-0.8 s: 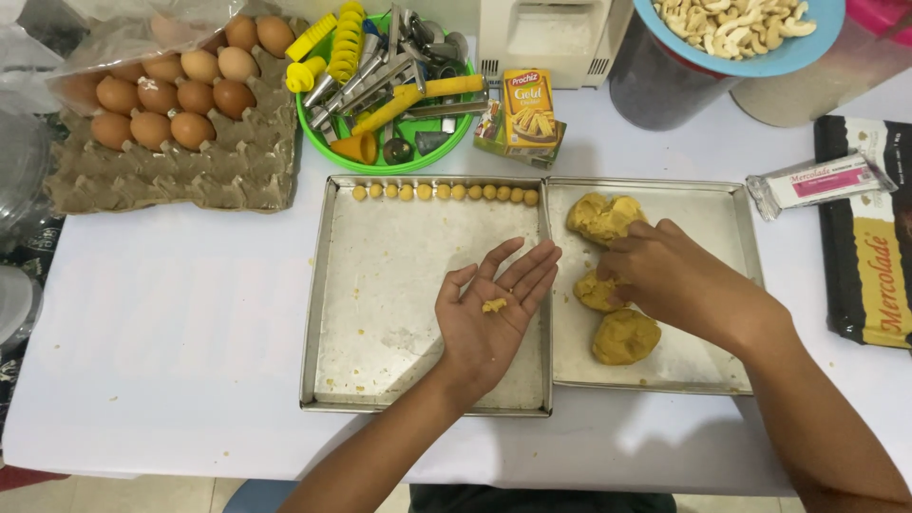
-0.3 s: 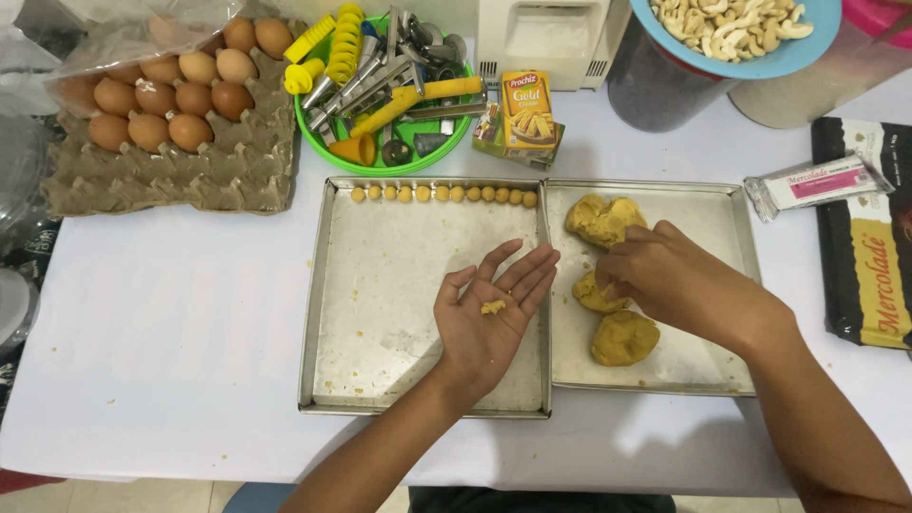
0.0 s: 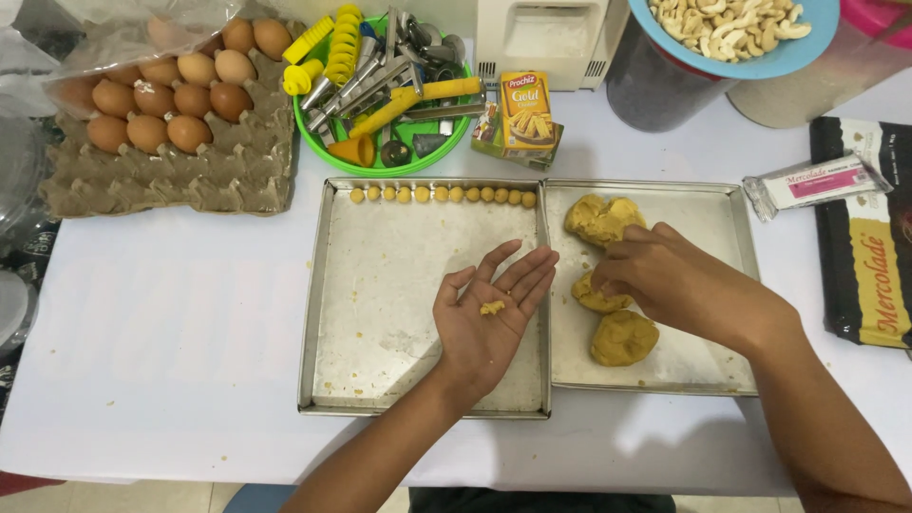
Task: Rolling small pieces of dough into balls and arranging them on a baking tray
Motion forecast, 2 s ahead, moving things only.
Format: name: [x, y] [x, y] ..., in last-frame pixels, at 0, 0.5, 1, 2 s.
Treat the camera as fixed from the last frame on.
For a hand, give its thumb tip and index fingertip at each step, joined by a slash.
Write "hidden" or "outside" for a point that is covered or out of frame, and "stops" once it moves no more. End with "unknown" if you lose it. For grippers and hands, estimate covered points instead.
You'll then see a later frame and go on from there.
right hand: [625, 287]/[609, 301] [609, 278]/[620, 296] [608, 280]/[613, 295] [586, 275]/[575, 274]

